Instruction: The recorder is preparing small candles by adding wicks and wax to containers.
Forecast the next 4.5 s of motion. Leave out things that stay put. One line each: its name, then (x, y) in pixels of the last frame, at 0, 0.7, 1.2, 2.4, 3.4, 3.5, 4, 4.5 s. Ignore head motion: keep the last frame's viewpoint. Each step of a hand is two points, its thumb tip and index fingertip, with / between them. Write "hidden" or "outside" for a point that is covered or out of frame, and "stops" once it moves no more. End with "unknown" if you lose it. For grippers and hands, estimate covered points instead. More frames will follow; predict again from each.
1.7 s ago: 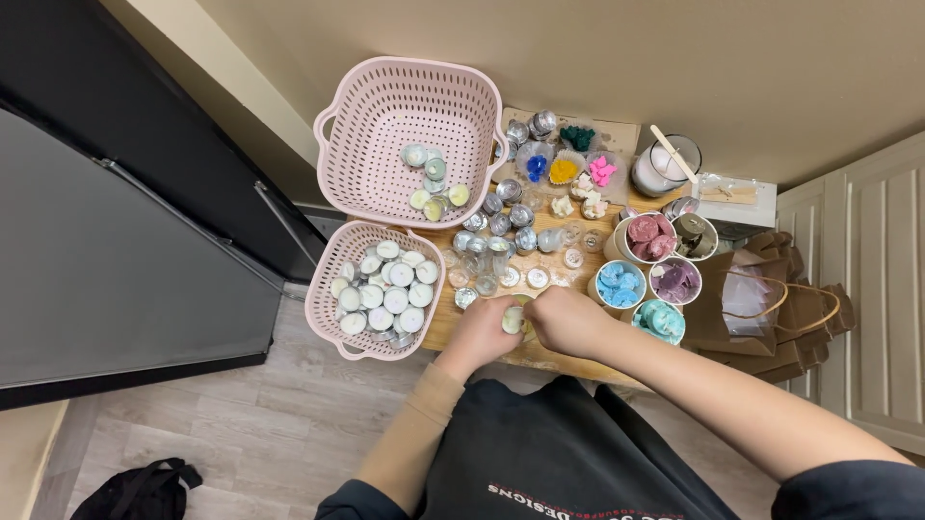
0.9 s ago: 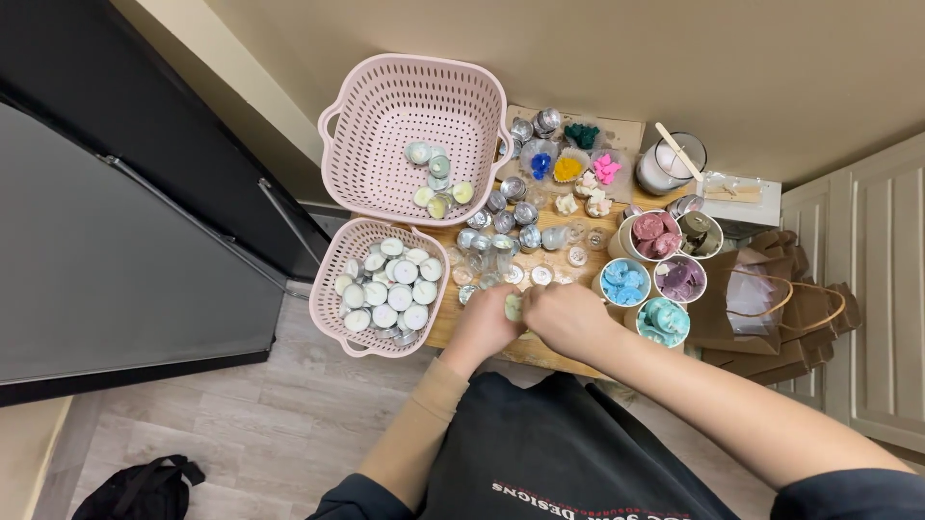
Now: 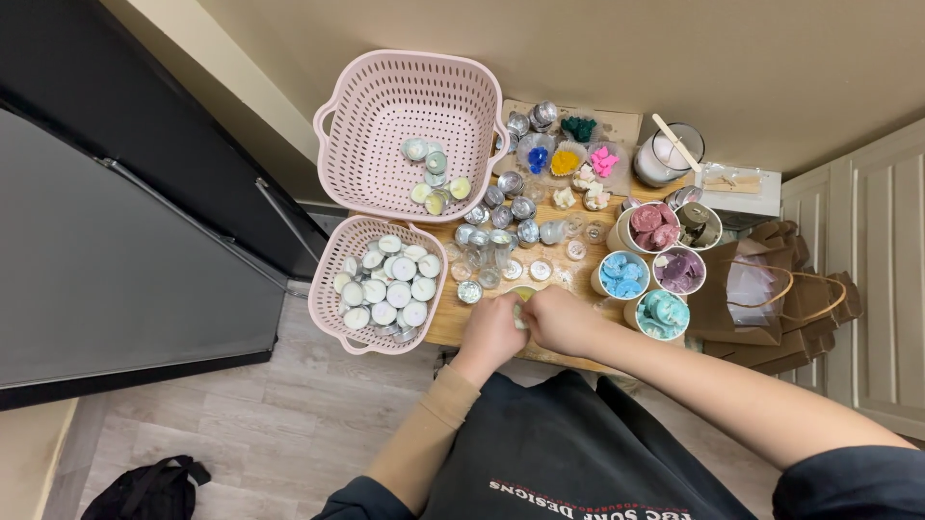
tealight tin with pale yellow wax: (519, 316) (513, 303) (501, 305) (498, 308) (523, 318) stops
small white plastic spoon: hidden (530, 305) (539, 303) (551, 295) (531, 307) (530, 307) stops
left hand: (526, 323)/(523, 311) (521, 304)/(514, 295) (507, 312)/(504, 297) (513, 321)/(508, 303) (528, 319)/(522, 301) (528, 317)/(521, 302) (539, 309)/(527, 304) (538, 321)/(529, 315)
right hand: (526, 320)/(534, 322) (530, 307)/(551, 319) (529, 313)/(563, 313) (574, 308)/(566, 278) (554, 323)/(557, 320) (551, 322)/(560, 325) (548, 324)/(545, 304) (547, 323)/(547, 306)

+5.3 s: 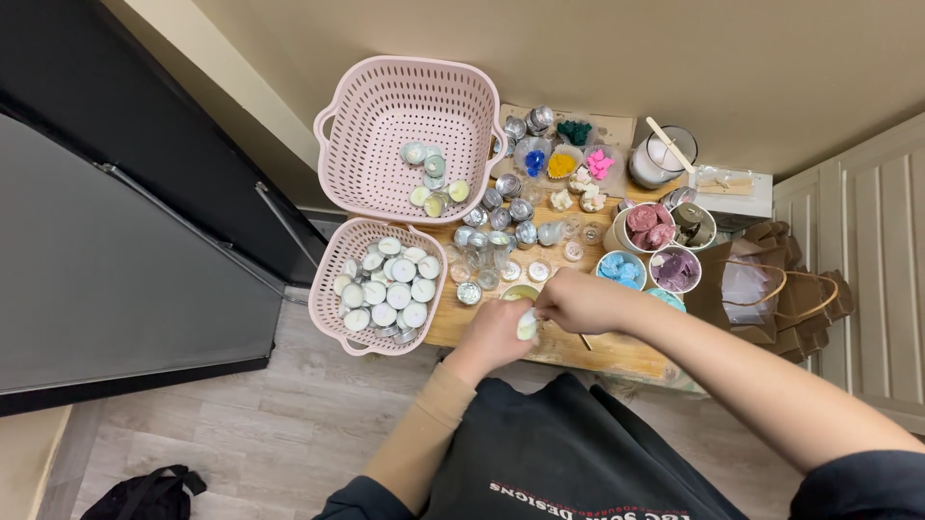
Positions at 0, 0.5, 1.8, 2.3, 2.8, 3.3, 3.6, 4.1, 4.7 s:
tealight tin with pale yellow wax: (528, 326) (509, 302) (522, 309) (520, 310) (515, 300) (521, 313) (518, 313) (520, 308) (503, 301)
left hand: (531, 329)/(528, 313) (524, 311)/(516, 292) (531, 312)/(520, 303) (529, 316)/(530, 299) (523, 306)/(520, 291) (525, 318)/(532, 299) (526, 316)/(529, 297) (529, 307)/(522, 300) (517, 312)/(509, 293)
right hand: (545, 317)/(541, 316) (537, 297)/(545, 295) (535, 308)/(541, 318) (539, 306)/(537, 306) (542, 294)/(555, 291) (552, 314)/(545, 309) (530, 310)/(541, 314) (524, 302)/(533, 316) (559, 321)/(538, 295)

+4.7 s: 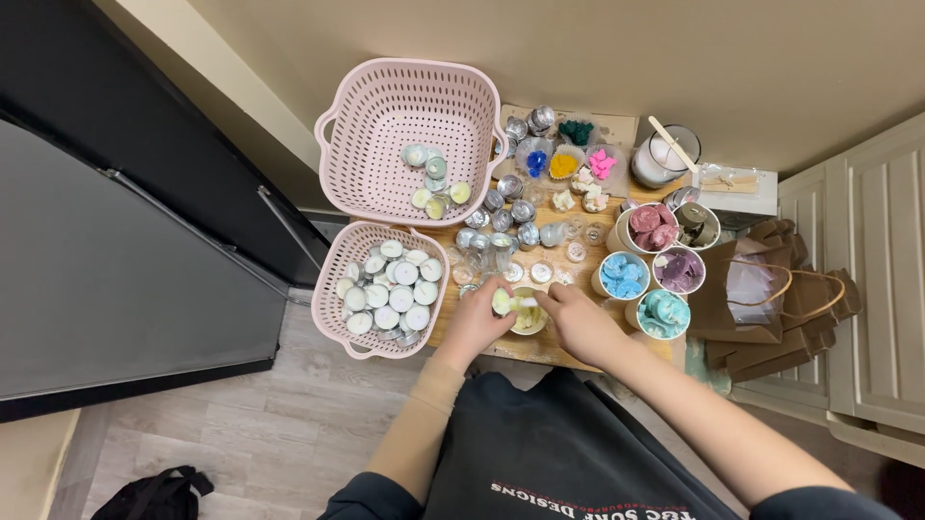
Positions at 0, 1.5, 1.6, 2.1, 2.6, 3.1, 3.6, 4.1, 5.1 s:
tealight tin with pale yellow wax: (502, 302) (490, 311) (493, 314) (503, 316) (513, 319) (518, 323) stops
small white plastic spoon: (526, 302) (595, 307) (595, 305) (587, 302) stops
thin wooden stick: (582, 330) (582, 330) (582, 330) (577, 322) (558, 312) (535, 319) (531, 326) (533, 330) (539, 310)
left hand: (516, 312)/(507, 294) (513, 322)/(498, 306) (516, 325)/(500, 306) (521, 329)/(513, 309) (524, 331)/(523, 308) (532, 332)/(522, 313) (526, 326)/(523, 312) (530, 331)/(527, 319) (530, 337)/(530, 310)
right hand: (558, 321)/(537, 295) (598, 327)/(602, 319) (595, 331)/(601, 317) (579, 324)/(584, 326) (545, 316)/(550, 314) (544, 324)/(551, 326) (540, 329)/(539, 328) (537, 336)/(538, 334) (543, 322)/(542, 318)

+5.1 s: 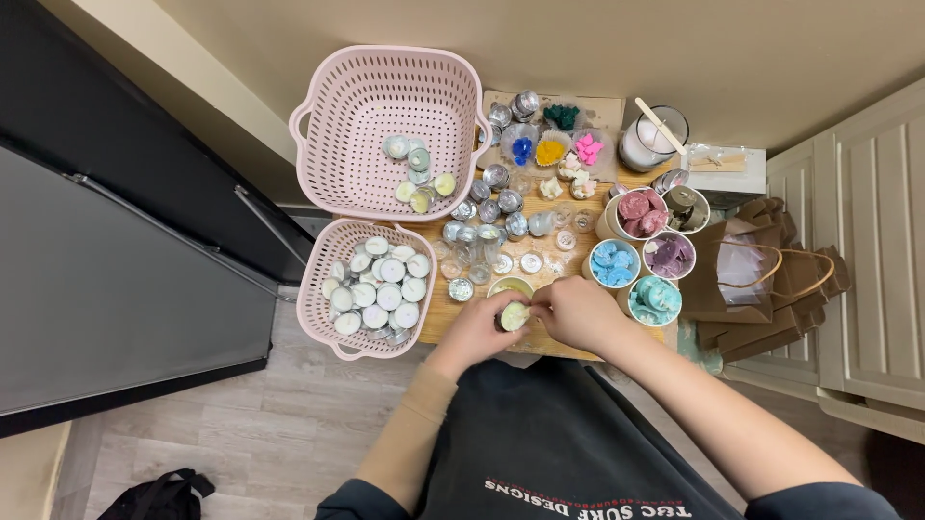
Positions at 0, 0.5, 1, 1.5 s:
thin wooden stick: (529, 305) (519, 321) (517, 321) (511, 313)
left hand: (524, 329)/(523, 301) (521, 341)/(519, 322) (519, 322)/(514, 308) (520, 314)/(510, 305)
right hand: (536, 312)/(535, 308) (524, 326)/(530, 329) (519, 316)/(532, 338) (512, 315)/(523, 325)

